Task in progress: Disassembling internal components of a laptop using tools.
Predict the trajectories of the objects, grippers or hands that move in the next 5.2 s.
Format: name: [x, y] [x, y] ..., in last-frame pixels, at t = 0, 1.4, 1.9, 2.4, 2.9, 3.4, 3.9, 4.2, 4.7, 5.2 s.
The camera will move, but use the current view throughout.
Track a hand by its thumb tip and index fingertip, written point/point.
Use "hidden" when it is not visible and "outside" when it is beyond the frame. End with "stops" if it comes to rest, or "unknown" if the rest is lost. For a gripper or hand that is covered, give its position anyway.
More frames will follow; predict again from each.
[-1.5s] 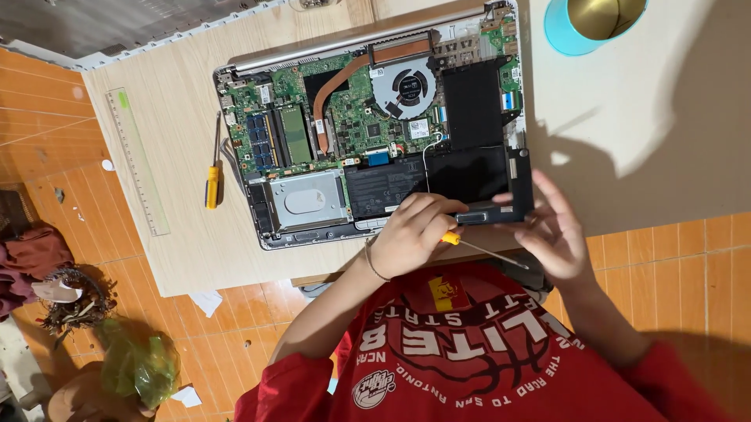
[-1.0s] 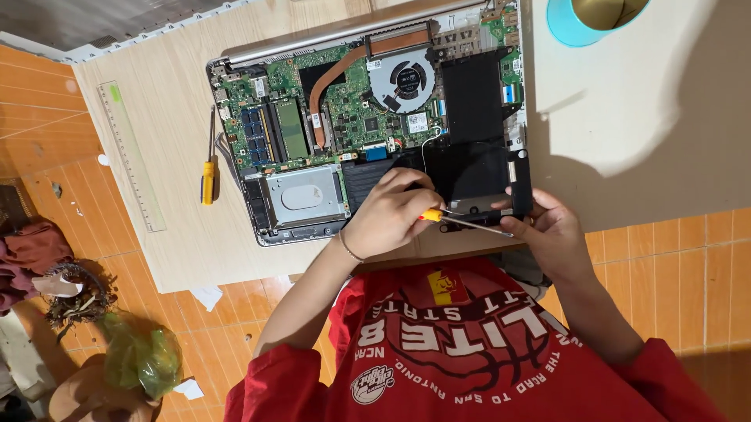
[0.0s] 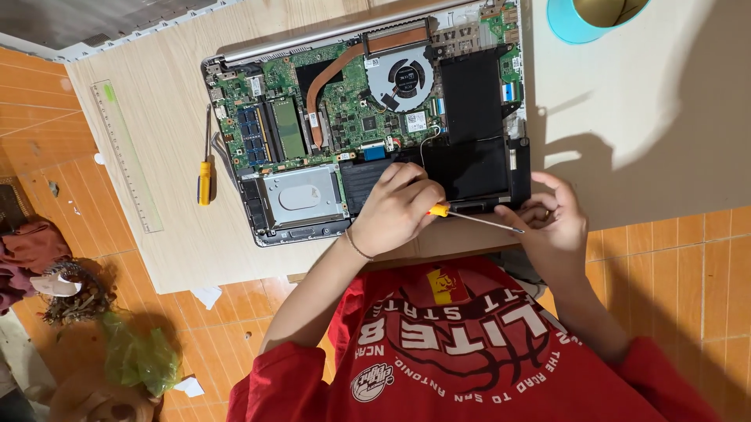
black L-shaped speaker module: [516, 197] [510, 179] [513, 176] [515, 182] [514, 179] [520, 174] [519, 173] [511, 197] stops
red and yellow screwdriver: [448, 212] [446, 274] [449, 264] [434, 231] [442, 205] [444, 273] [435, 252] [400, 243] [362, 179] [405, 161]
teal tin with gold interior: [595, 14] [595, 14] [595, 14] [595, 14] [595, 14] [595, 14] [595, 14] [595, 14] outside [523, 58]
left hand: [435, 210]/[436, 199] [434, 257]/[428, 257] [434, 250]/[428, 253] [427, 220]/[424, 213] [429, 197]/[435, 190] [432, 258]/[428, 249] [425, 242]/[423, 238] [411, 236]/[390, 228] [361, 200]/[345, 184] [399, 185]/[388, 162]
right hand: [500, 212]/[525, 178] [472, 220]/[463, 203] [473, 218]/[465, 203] [478, 228]/[464, 206] [473, 223]/[463, 201] [475, 214]/[472, 203] [479, 218]/[467, 211] [495, 192]/[502, 163] [548, 34]/outside [492, 95]/[570, 9]

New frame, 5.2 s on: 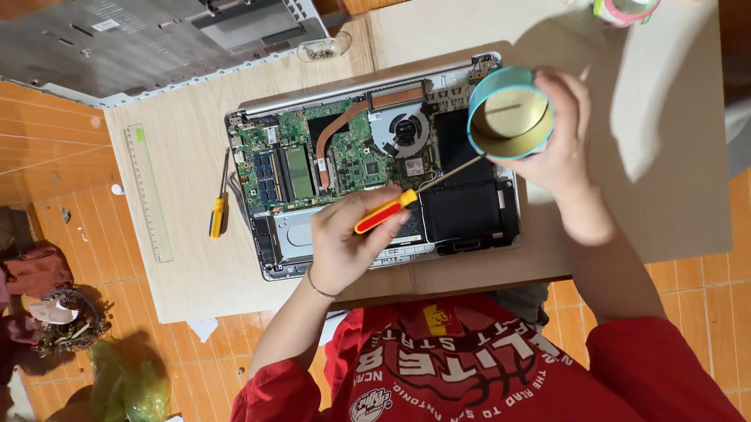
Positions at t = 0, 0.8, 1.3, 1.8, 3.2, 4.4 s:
black L-shaped speaker module: [502, 234] [502, 234] [502, 234] [502, 234] [504, 206] [503, 205]
red and yellow screwdriver: [411, 196] [443, 198] [438, 197] [392, 228] [388, 253] [403, 250]
teal tin with gold interior: [512, 114] [494, 142] [493, 140] [553, 64] [549, 73] [549, 73]
left hand: [405, 217]/[395, 196] [446, 213]/[436, 196] [441, 213]/[429, 196] [384, 236]/[379, 224] [381, 260]/[377, 251] [400, 264]/[392, 245]
right hand: [487, 141]/[550, 76] [483, 157]/[509, 128] [481, 157]/[509, 128] [522, 102]/[585, 49] [467, 249]/[462, 237] [467, 239]/[450, 231]

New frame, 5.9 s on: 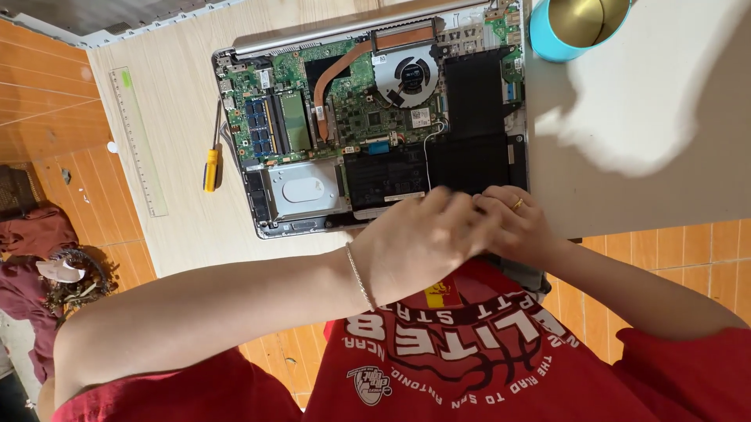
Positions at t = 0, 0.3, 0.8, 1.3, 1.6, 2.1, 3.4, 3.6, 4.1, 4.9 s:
black L-shaped speaker module: [518, 171] [512, 173] [508, 171] [502, 170] [497, 172] [497, 177] [459, 199] stops
red and yellow screwdriver: hidden hidden hidden hidden hidden hidden [312, 205] [210, 211] [225, 216] [221, 214]
left hand: [456, 237]/[485, 210] [461, 256]/[480, 243] [461, 235]/[476, 202] [467, 237]/[464, 212] [421, 250]/[424, 243] [436, 250]/[434, 248] [310, 205]/[318, 193] [219, 216]/[204, 208] [233, 227]/[218, 213] [308, 222]/[302, 208]
right hand: [476, 225]/[472, 214] [476, 230]/[476, 216] [474, 229]/[475, 215] [474, 229]/[474, 211] [477, 229]/[478, 216] [476, 230]/[477, 213] [502, 208]/[506, 184] [509, 180]/[535, 144] [490, 158]/[515, 143] [480, 216]/[481, 197]

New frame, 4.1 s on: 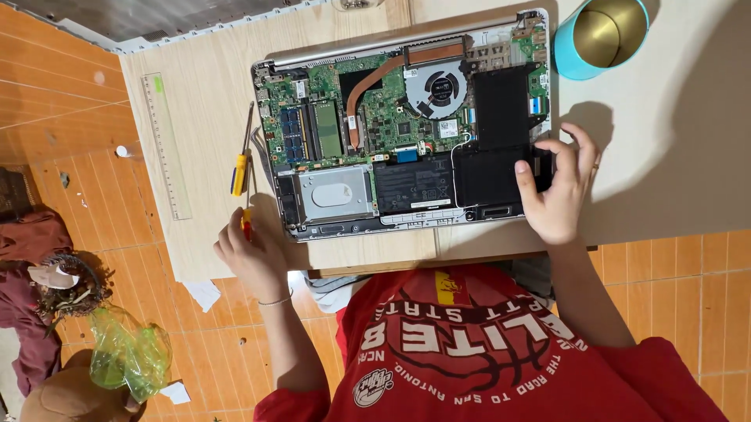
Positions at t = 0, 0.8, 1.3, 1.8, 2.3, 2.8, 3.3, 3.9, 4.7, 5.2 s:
left hand: [254, 225]/[239, 210] [336, 220]/[335, 205] [453, 215]/[465, 199] [461, 210]/[461, 201] [443, 231]/[450, 216] [448, 240]/[458, 203] [453, 237]/[457, 200] [451, 229]/[465, 203] [460, 228]/[483, 203] [235, 143]/[218, 118]
right hand: [517, 163]/[541, 149] [504, 220]/[507, 200] [504, 218]/[508, 202] [504, 216]/[510, 205] [503, 222]/[494, 210] [492, 230]/[493, 206] [489, 231]/[486, 208] [488, 230]/[482, 204] [524, 188]/[529, 154] [517, 119]/[511, 99]

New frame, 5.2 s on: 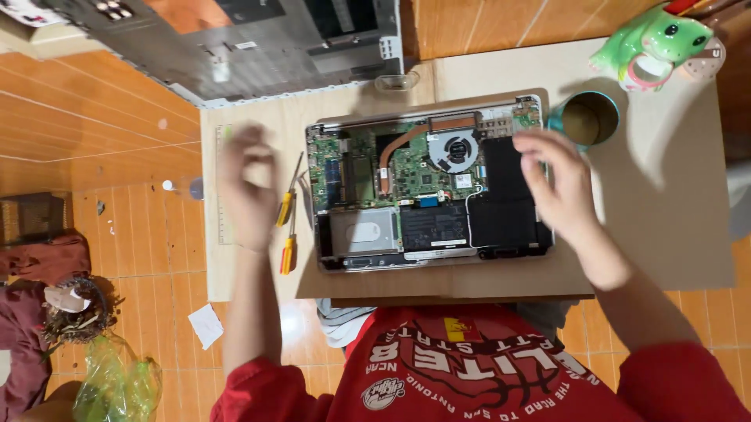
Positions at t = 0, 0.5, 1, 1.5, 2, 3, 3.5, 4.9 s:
silver laptop bottom cover: [252, 42] [266, 45] [266, 48] [238, 41] [299, 136] [423, 196] [442, 165] [404, 170]
left hand: [271, 160]/[262, 137] [135, 81]/[171, 73] [123, 75]/[147, 73] [112, 84]/[143, 76] [84, 156]/[106, 148] [303, 204]/[289, 184] [272, 179]/[254, 158] [266, 246]/[263, 233]
right hand: [522, 154]/[516, 138] outside/[425, 5] unknown

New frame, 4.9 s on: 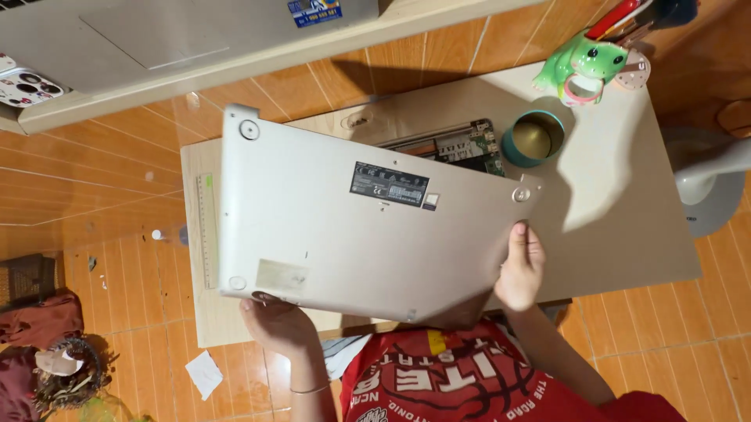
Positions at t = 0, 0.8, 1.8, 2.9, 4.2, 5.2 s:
silver laptop bottom cover: [375, 220] [395, 207] [400, 205] [398, 204] [397, 209] [403, 204]
left hand: [249, 306]/[246, 293] [285, 260]/[279, 251] [301, 257]/[286, 249] [309, 196]/[292, 177] [281, 124]/[280, 146] [279, 119]/[283, 152]
right hand: [520, 226]/[505, 222] [492, 162]/[502, 145] [468, 168]/[508, 142] [464, 167]/[464, 133] [458, 169]/[461, 132] [448, 72]/[471, 105]

